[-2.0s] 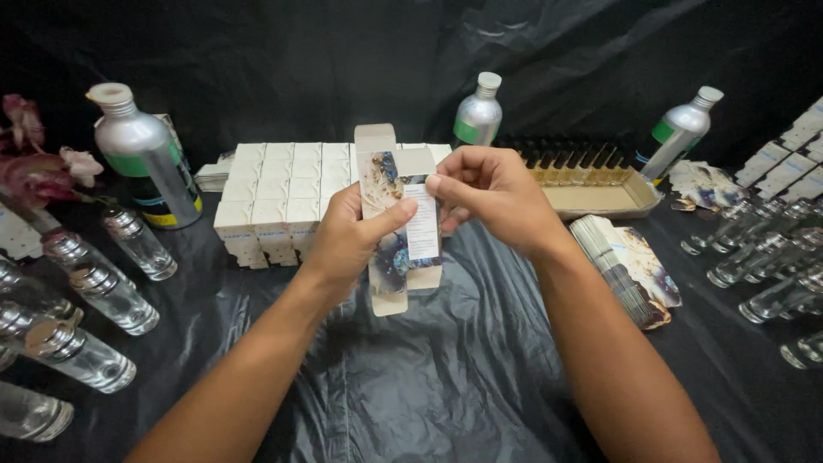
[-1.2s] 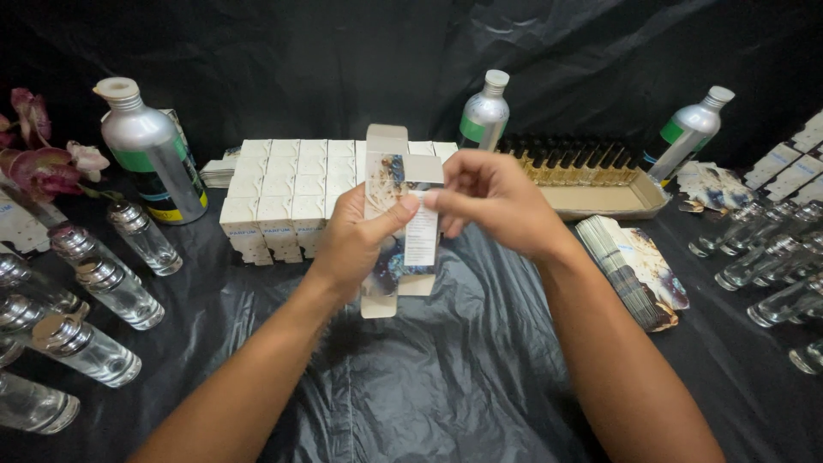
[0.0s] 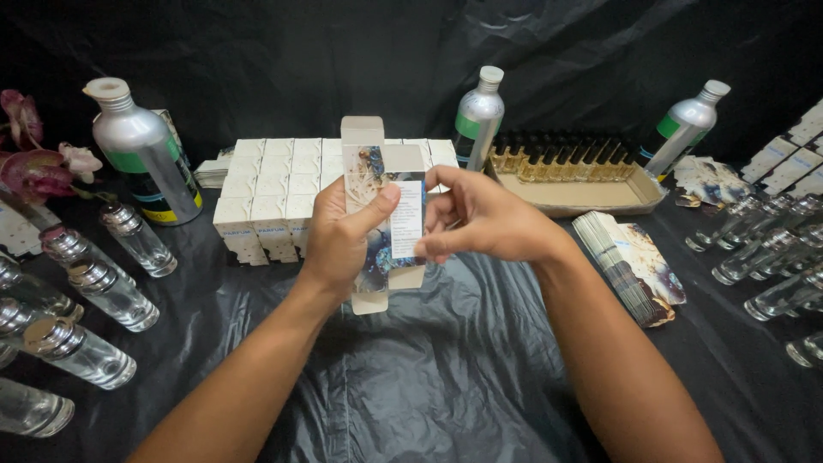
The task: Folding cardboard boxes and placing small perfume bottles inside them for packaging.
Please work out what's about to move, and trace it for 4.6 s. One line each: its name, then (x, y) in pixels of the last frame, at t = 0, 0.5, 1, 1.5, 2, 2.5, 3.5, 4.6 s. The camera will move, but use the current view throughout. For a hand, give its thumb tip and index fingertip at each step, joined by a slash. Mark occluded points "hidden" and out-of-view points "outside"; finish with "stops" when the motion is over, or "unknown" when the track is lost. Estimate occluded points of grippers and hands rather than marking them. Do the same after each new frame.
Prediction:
printed cardboard perfume box: (383, 216) (384, 217) (408, 248) (399, 211) (392, 217) (391, 216) (382, 211) (390, 217)
left hand: (397, 181)/(400, 183) (394, 182)/(398, 181) (387, 174)/(357, 141) (410, 217)/(397, 189) (401, 172)/(397, 190) (392, 179)/(397, 196) (376, 173)/(388, 196) (390, 170)/(399, 194)
right hand: (419, 255)/(408, 203) (416, 233)/(409, 177) (437, 233)/(418, 179) (444, 156)/(454, 127) (416, 203)/(418, 202) (415, 202)/(418, 205) (406, 229)/(410, 228) (418, 211)/(413, 214)

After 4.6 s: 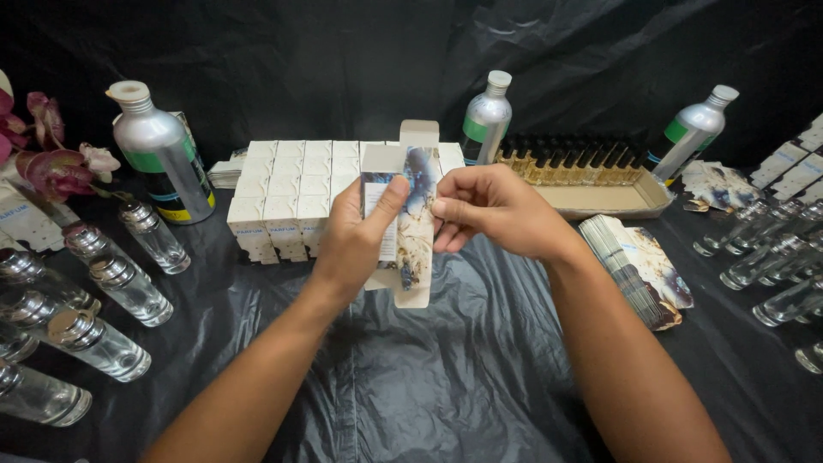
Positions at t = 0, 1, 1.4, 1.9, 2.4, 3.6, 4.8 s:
printed cardboard perfume box: (401, 216) (445, 263) stops
left hand: (403, 170)/(411, 194) (475, 267)/(440, 233) stops
right hand: (429, 211)/(424, 214) (447, 178)/(446, 188) (440, 193)/(440, 192) (449, 198)/(437, 191) stops

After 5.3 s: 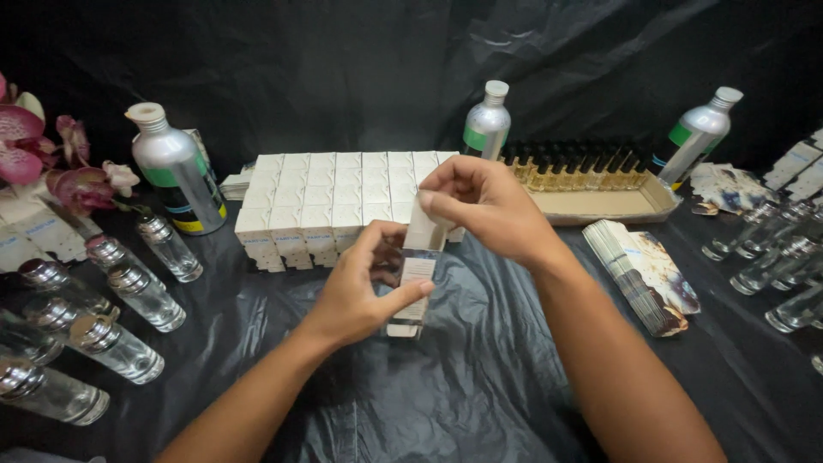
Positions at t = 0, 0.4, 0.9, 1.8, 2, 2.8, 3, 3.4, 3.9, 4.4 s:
printed cardboard perfume box: (414, 273) (382, 266) (395, 275) (402, 287) (401, 287) (399, 265) (410, 283) (439, 280) (474, 266) (465, 269)
left hand: (432, 289)/(413, 237) (397, 278)/(351, 215) (409, 296)/(368, 218) (412, 287)/(381, 241) (410, 285)/(372, 238) (378, 246)/(341, 227) (406, 305)/(401, 253) (452, 313)/(435, 277) (487, 290)/(461, 267) (474, 295)/(457, 267)
right hand: (422, 203)/(421, 189) (401, 227)/(392, 208) (410, 217)/(393, 200) (402, 233)/(396, 224) (403, 235)/(399, 232) (413, 288)/(405, 227) (425, 282)/(409, 219) (444, 190)/(443, 162) (539, 176)/(533, 163) (543, 176)/(541, 171)

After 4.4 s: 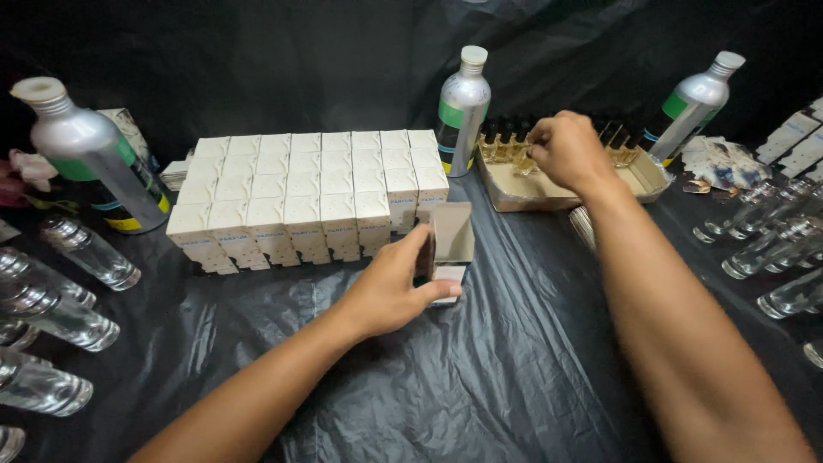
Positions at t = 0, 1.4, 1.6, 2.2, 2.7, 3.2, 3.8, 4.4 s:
printed cardboard perfume box: (447, 260) (364, 293) (365, 293) (358, 285) (357, 289) stops
left hand: (458, 290)/(438, 256) (373, 310)/(354, 277) (373, 311)/(356, 277) (371, 312)/(334, 250) (371, 316)/(336, 256) (371, 316)/(356, 260) (369, 317)/(360, 254) (371, 316)/(375, 265)
right hand: (534, 148)/(532, 142) (355, 284)/(361, 274) (356, 283)/(360, 273) (373, 291)/(372, 241) (371, 267)/(356, 264) (361, 251)/(367, 201) (362, 270)/(334, 211) (337, 212)/(326, 245)

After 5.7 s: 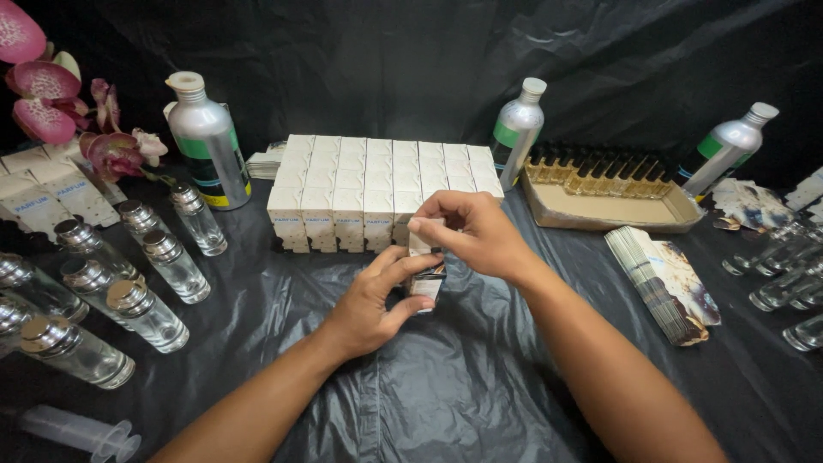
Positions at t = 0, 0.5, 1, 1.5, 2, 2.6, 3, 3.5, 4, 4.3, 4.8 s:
printed cardboard perfume box: (427, 274) (423, 273) (421, 270) (419, 273) (420, 273) (420, 270) (413, 270) (412, 271) (410, 271) (414, 269) (423, 275)
left hand: (434, 301)/(443, 257) (433, 295)/(440, 253) (429, 294)/(434, 258) (427, 293)/(436, 253) (427, 294)/(432, 252) (425, 292)/(427, 254) (421, 284)/(408, 244) (419, 286)/(390, 241) (419, 287)/(397, 246) (415, 282)/(406, 258) (424, 290)/(416, 241)
right hand: (416, 227)/(413, 225) (416, 223)/(411, 223) (409, 221)/(404, 226) (413, 225)/(407, 219) (416, 221)/(409, 216) (426, 218)/(414, 209) (425, 241)/(419, 227) (417, 259)/(415, 248) (413, 264)/(415, 255) (428, 278)/(412, 264) (435, 282)/(425, 255)

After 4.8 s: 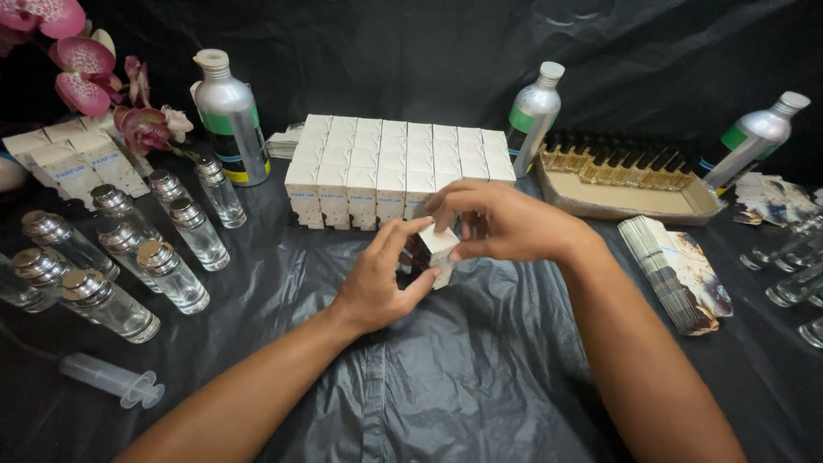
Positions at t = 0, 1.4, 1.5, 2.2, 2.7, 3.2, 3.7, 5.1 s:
printed cardboard perfume box: (436, 253) (474, 215) stops
flat printed cardboard box blank: (688, 271) (688, 271) (688, 271) (688, 271) (688, 271) (688, 271) (688, 271) (646, 198)
left hand: (437, 267)/(430, 219) (468, 211)/(465, 191) (467, 211)/(464, 191) (463, 208)/(464, 190) (457, 226)/(469, 185) (502, 215)/(503, 189) (630, 261)/(631, 253) (680, 185)/(628, 184)
right hand: (447, 259)/(438, 232) (489, 206)/(489, 192) (490, 205)/(491, 194) (484, 208)/(487, 189) (481, 221)/(485, 188) (511, 206)/(518, 173) (679, 242)/(696, 235) (674, 194)/(672, 172)

